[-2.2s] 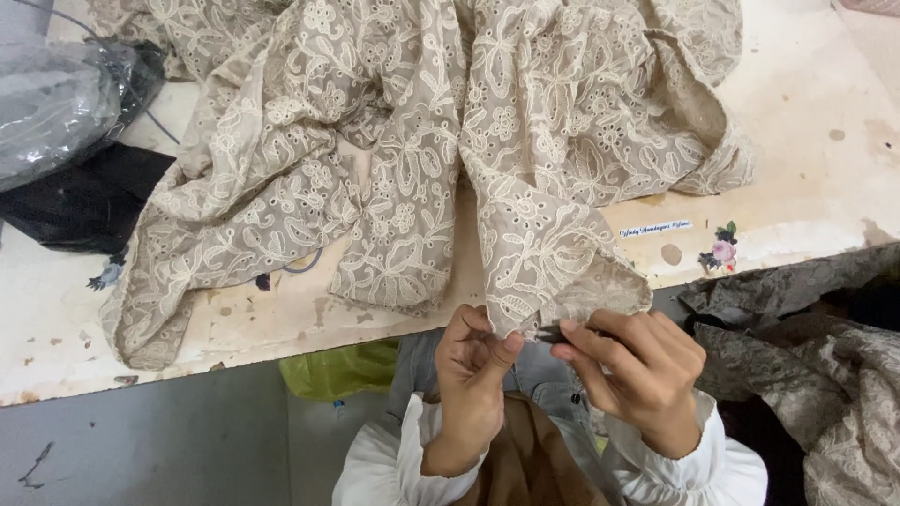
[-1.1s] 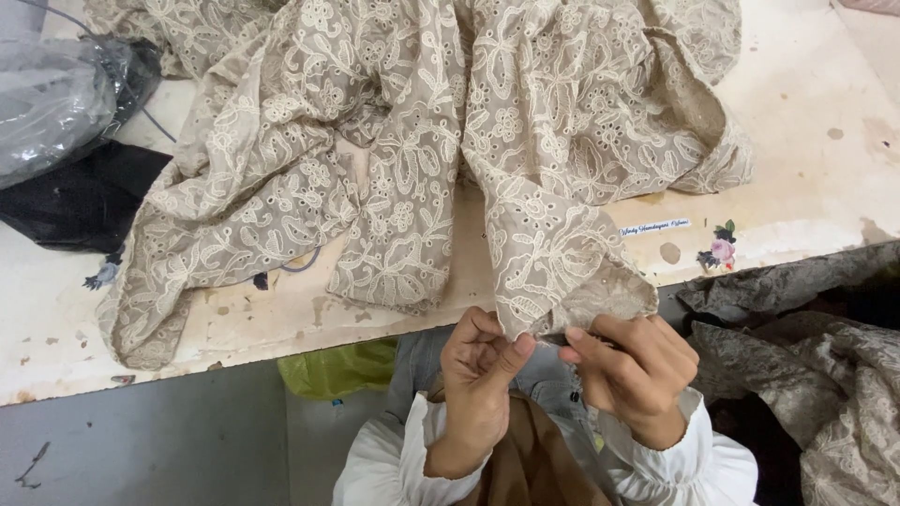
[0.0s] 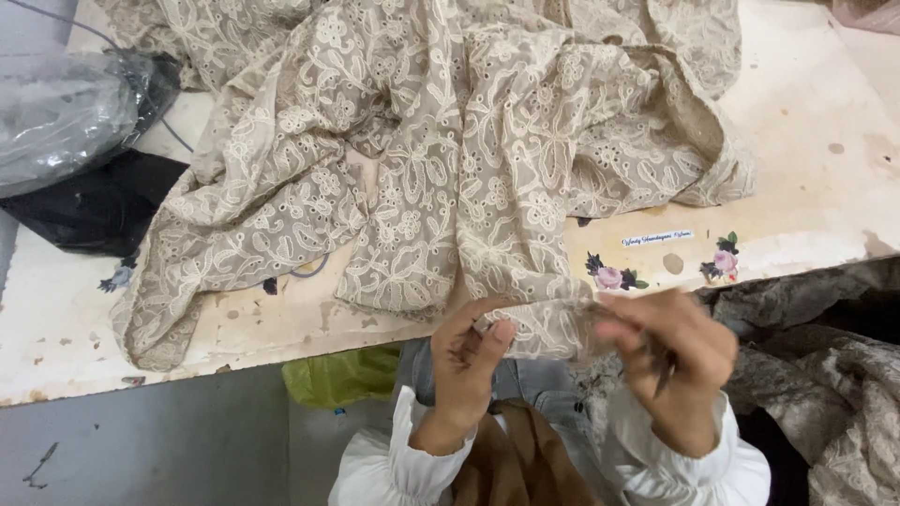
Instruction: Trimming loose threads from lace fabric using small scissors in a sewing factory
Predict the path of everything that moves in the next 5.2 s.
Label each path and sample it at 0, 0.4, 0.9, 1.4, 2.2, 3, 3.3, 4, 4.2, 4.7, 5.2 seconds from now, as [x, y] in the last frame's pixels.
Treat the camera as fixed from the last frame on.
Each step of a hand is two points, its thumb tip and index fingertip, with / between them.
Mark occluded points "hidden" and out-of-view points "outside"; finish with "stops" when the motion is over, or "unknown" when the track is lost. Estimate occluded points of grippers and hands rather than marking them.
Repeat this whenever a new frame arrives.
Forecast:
beige embroidered lace blouse: [432, 169] [440, 164] [439, 163] [440, 166] [435, 172] [407, 151] [398, 121] [442, 138] [436, 146] [437, 159] [442, 159]
small dark thread snips: [661, 358] [596, 376] [584, 339] [628, 345] [663, 329] [849, 278] [741, 120] [593, 315] [568, 346] [610, 321] [628, 310]
left hand: [508, 323]/[512, 304] [522, 328]/[524, 326] [513, 335]/[511, 324] [518, 337]/[516, 324] [435, 326]/[443, 297] [453, 316]/[412, 270] [420, 301]/[450, 291] [423, 322]/[397, 333] [503, 353]/[471, 342] [447, 330]/[462, 316] [520, 381]/[541, 381]
right hand: [602, 334]/[606, 308] [559, 334]/[558, 311] [579, 350]/[603, 325] [630, 363]/[653, 350] [620, 318]/[630, 278] [826, 228]/[840, 256] [698, 93]/[702, 77] [534, 318]/[555, 297] [536, 338]/[536, 319] [568, 311]/[570, 305] [581, 301]/[586, 285]

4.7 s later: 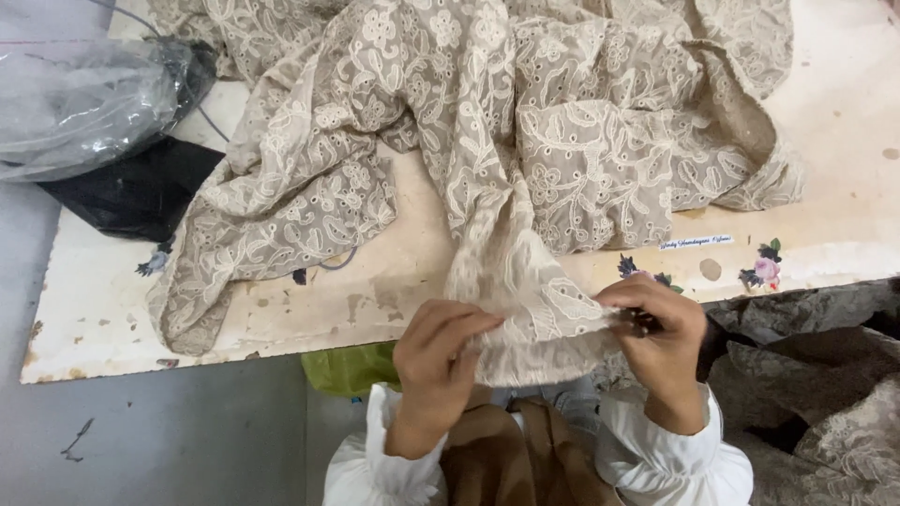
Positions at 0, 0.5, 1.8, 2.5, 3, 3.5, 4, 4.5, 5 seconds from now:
small dark thread snips: [640, 323] [660, 313] [641, 369] [594, 369] [593, 369] [691, 434] [652, 402] [595, 352] [596, 349]
left hand: [472, 326]/[488, 313] [540, 379]/[563, 380] [526, 360]/[510, 364] [532, 361]/[503, 340] [536, 366]/[514, 351] [522, 357]/[489, 328] [535, 357]/[490, 321] [527, 358]/[480, 314] [526, 358]/[479, 318]
right hand: [596, 311]/[598, 305] [611, 301]/[616, 286] [626, 408]/[611, 353] [576, 385]/[586, 360] [577, 382]/[584, 362] [637, 423]/[627, 414] [618, 376]/[603, 387] [583, 365]/[597, 338] [590, 365]/[599, 338]

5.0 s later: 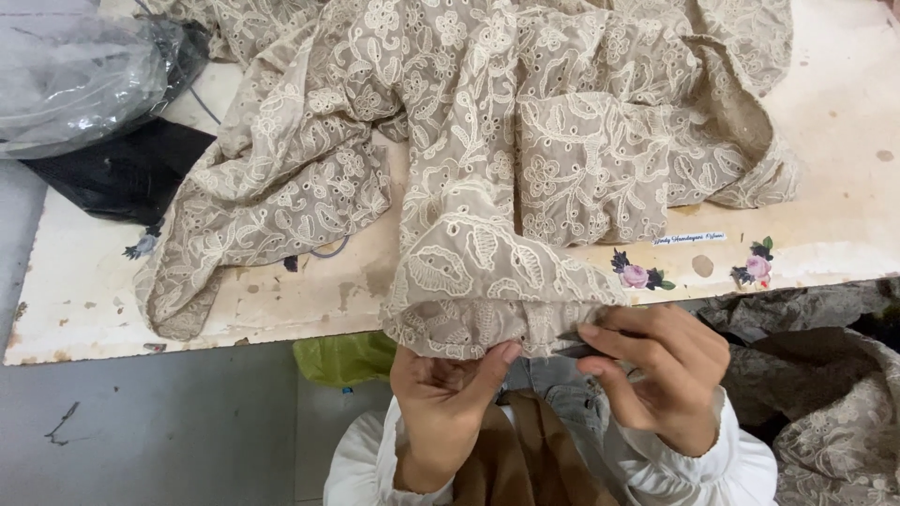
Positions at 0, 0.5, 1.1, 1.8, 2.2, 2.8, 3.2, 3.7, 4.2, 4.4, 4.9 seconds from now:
beige embroidered lace blouse: [457, 141] [459, 141] [457, 143] [460, 142] [464, 141] [457, 134] [461, 95] [468, 61] [473, 60] [473, 63] [471, 68]
small dark thread snips: [584, 346] [575, 347] [652, 407] [594, 349] [575, 345] [632, 327] [657, 250] [660, 243] [610, 202] [651, 214] [727, 321]
left hand: [514, 354]/[469, 313] [522, 356]/[475, 311] [517, 343]/[480, 331] [518, 346]/[466, 302] [526, 347]/[475, 307] [567, 363]/[560, 322] [567, 269]/[572, 253] [536, 205]/[539, 208] [532, 205]/[540, 203] [536, 211]/[550, 208] [515, 216]/[524, 213]
right hand: [577, 362]/[586, 335] [568, 359]/[575, 342] [656, 448]/[626, 404] [583, 351]/[585, 336] [576, 355]/[584, 340] [579, 313]/[569, 315] [601, 237]/[587, 242] [599, 231]/[609, 215] [588, 223]/[604, 189] [620, 233]/[640, 204] [642, 279]/[651, 275]

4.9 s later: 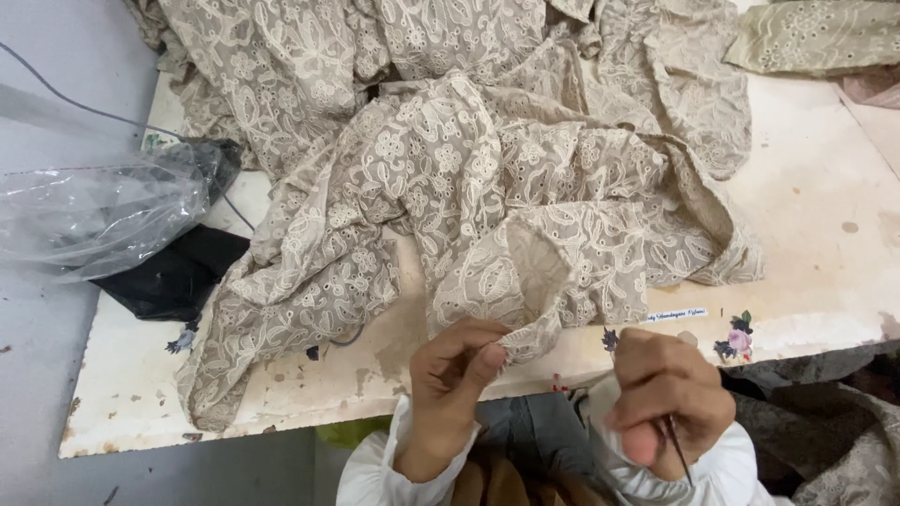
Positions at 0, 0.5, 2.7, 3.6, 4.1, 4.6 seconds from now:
beige embroidered lace blouse: [458, 228] [458, 226] [455, 220] [439, 228] [505, 179] [463, 228]
small dark thread snips: [675, 443] [571, 336] [555, 328] [723, 206] [868, 59] [666, 324]
left hand: [501, 346]/[509, 341] [486, 341]/[500, 337] [403, 452]/[387, 477] [447, 255]/[398, 185] [229, 105]/[227, 74] [191, 250]/[125, 248]
right hand: [606, 402]/[615, 396] [552, 353]/[569, 329] [549, 328]/[545, 290] [685, 192]/[691, 182] [844, 30]/[817, 79] [672, 326]/[630, 306]

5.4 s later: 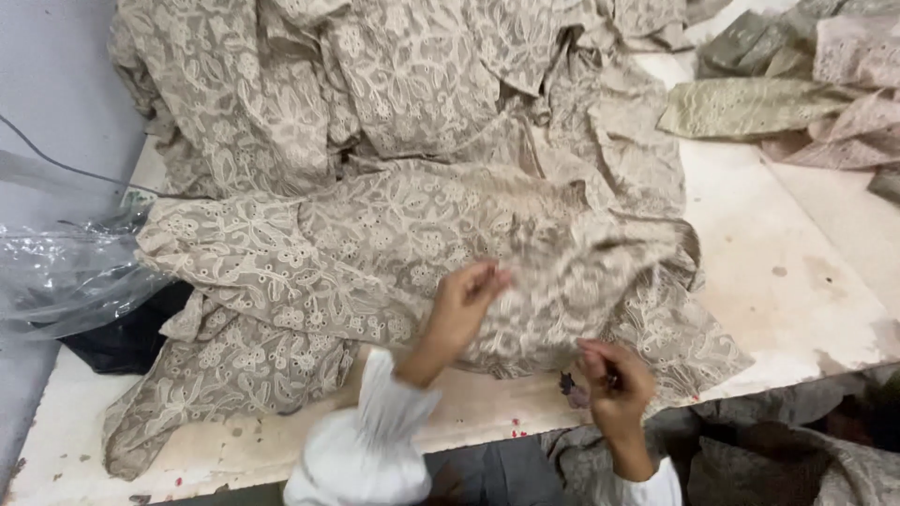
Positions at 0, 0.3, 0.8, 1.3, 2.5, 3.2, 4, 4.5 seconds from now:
beige embroidered lace blouse: [443, 274] [438, 277] [427, 293] [423, 289] [390, 300] [404, 294] [408, 294] [412, 295]
small dark thread snips: [610, 374] [583, 334] [602, 379] [678, 324] [607, 292] [518, 393] [510, 417] [527, 419]
left hand: [505, 277]/[509, 270] [511, 345]/[508, 346] [527, 386]/[529, 388] [461, 375]/[449, 390] [364, 425]/[430, 370] [434, 430]/[454, 433] [462, 435]/[457, 446] [464, 434]/[449, 443]
right hand: [585, 355]/[582, 346] [538, 328]/[539, 317] [549, 359]/[534, 359] [638, 314]/[644, 351] [579, 284]/[563, 309] [513, 414]/[513, 373] [506, 417]/[523, 413] [533, 427]/[534, 406]

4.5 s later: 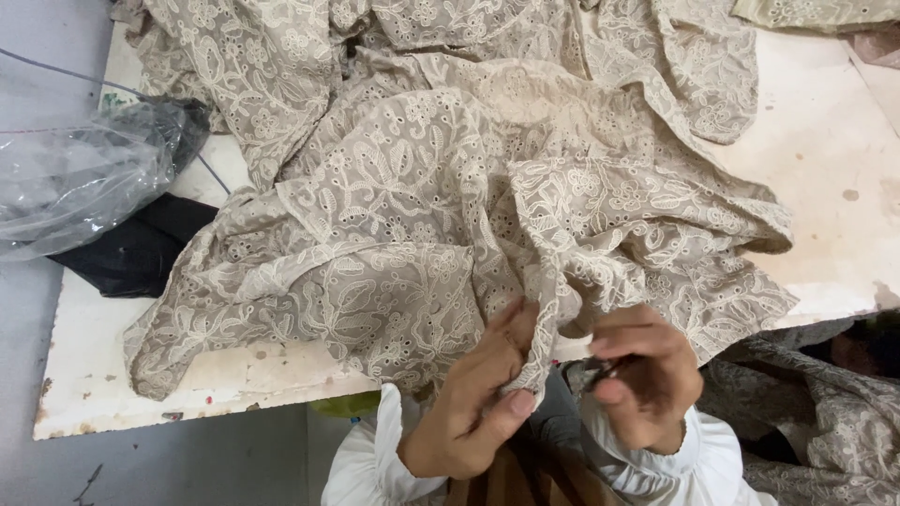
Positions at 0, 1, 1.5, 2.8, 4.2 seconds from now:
beige embroidered lace blouse: [457, 225] [454, 219] [454, 232] [438, 232] [423, 242]
small dark thread snips: [593, 371] [660, 322] [587, 337] [556, 357] [540, 368]
left hand: [526, 393]/[504, 397] [438, 363]/[447, 325] [447, 356]/[458, 329] [483, 380]/[453, 394] [432, 365]/[429, 358]
right hand: [601, 381]/[603, 357] [614, 289]/[614, 281] [533, 341]/[515, 316] [556, 361]/[571, 353] [485, 369]/[468, 330]

